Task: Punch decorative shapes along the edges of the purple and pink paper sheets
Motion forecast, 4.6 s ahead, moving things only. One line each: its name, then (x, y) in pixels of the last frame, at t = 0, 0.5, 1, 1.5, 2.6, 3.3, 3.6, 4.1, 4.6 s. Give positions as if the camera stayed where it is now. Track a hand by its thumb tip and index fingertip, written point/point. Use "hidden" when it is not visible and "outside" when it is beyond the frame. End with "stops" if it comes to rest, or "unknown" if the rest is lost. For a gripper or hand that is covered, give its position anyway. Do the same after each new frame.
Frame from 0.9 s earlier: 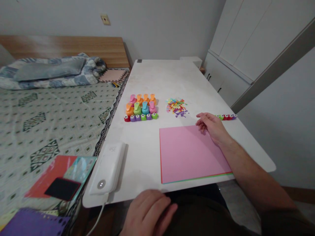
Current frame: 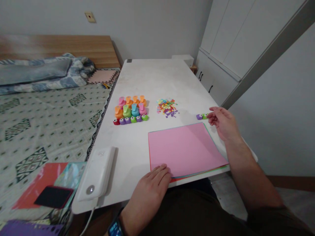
pink paper sheet: (184, 149) (185, 150) (184, 155) (185, 155) (189, 150) (187, 155) (187, 155) (190, 152) (189, 151)
small purple craft punch: (199, 117) (199, 117) (199, 117) (199, 117) (199, 117) (199, 117) (199, 116) (173, 115) (170, 117)
left hand: (166, 183)/(173, 176) (166, 182)/(172, 177) (162, 174)/(164, 164) (158, 158)/(155, 149) (162, 130)/(164, 130) (164, 134)/(165, 137) (164, 135)/(166, 136) (170, 130)/(171, 135) (170, 128)/(169, 136)
right hand: (214, 108)/(211, 111) (218, 132)/(216, 132) (212, 138)/(211, 135) (209, 137)/(211, 132) (219, 131)/(220, 131) (207, 119)/(208, 115) (198, 117)/(199, 115) (175, 119)/(175, 112) (170, 124)/(166, 114)

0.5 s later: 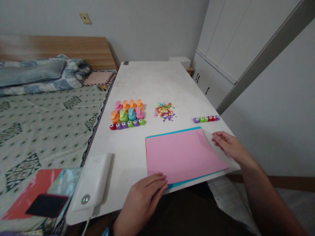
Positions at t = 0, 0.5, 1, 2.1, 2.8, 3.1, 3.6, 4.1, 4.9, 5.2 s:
small purple craft punch: (196, 120) (196, 120) (196, 120) (196, 120) (196, 120) (196, 120) (170, 120) (167, 123) stops
left hand: (164, 189)/(169, 183) (159, 180)/(161, 170) (156, 164)/(152, 155) (159, 136)/(161, 136) (161, 140)/(163, 141) (161, 140)/(163, 141) (167, 136)/(168, 140) (167, 133)/(166, 141) (167, 133)/(163, 141) (167, 134)/(163, 142)
right hand: (214, 136)/(213, 136) (208, 142)/(208, 138) (206, 141)/(207, 136) (215, 136)/(216, 135) (204, 123)/(204, 119) (195, 121)/(196, 119) (172, 124)/(172, 117) (167, 129)/(163, 120) stops

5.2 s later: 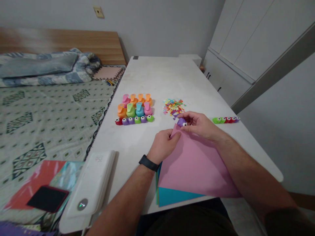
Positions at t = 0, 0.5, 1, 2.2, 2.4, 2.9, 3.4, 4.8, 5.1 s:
pink paper sheet: (198, 163) (198, 163) (198, 163) (198, 164) (198, 164) (198, 165) (198, 165) (200, 164) (204, 168)
small purple craft punch: (182, 122) (181, 121) (181, 123) (179, 125) (179, 126) (179, 126) (179, 126) (182, 115) (181, 113)
right hand: (181, 129)/(178, 117) (180, 128)/(177, 117) (180, 130)/(177, 118) (180, 131)/(174, 121) (180, 132)/(175, 123) (180, 133)/(175, 124) (178, 133)/(175, 127) (183, 111)/(179, 116) (182, 112)/(180, 113)

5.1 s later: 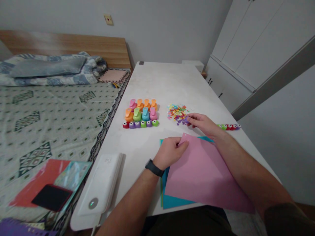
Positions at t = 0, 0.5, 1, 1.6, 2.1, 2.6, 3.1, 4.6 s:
pink paper sheet: (207, 172) (209, 180) (212, 185) stops
left hand: (188, 142)/(181, 151) (194, 153)/(181, 160) (200, 166)/(191, 172) (199, 164)/(188, 170) (199, 164)/(185, 168) stops
right hand: (187, 119)/(184, 119) (186, 123)/(183, 121) (184, 127)/(182, 124) (186, 119)/(185, 128) (190, 114)/(188, 123) (182, 117)/(187, 119) (181, 117)/(187, 120) (182, 114)/(188, 117)

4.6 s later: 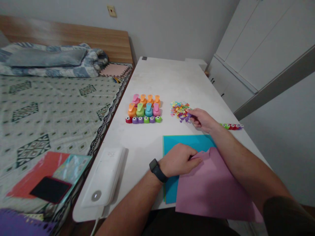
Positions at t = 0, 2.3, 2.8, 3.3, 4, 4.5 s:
pink paper sheet: (216, 184) hidden hidden (206, 176) (207, 173) (210, 170)
small purple craft punch: (190, 116) hidden (125, 127) stops

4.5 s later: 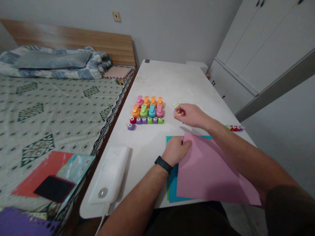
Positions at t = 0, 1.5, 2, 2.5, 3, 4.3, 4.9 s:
small green craft punch: hidden (197, 128) (193, 129) (193, 131) (192, 133) stops
right hand: (175, 116)/(176, 112) (198, 135)/(193, 125) (194, 136)/(189, 127) (194, 137)/(189, 128) (193, 139)/(187, 132) (195, 138)/(189, 133) (193, 139)/(190, 134)

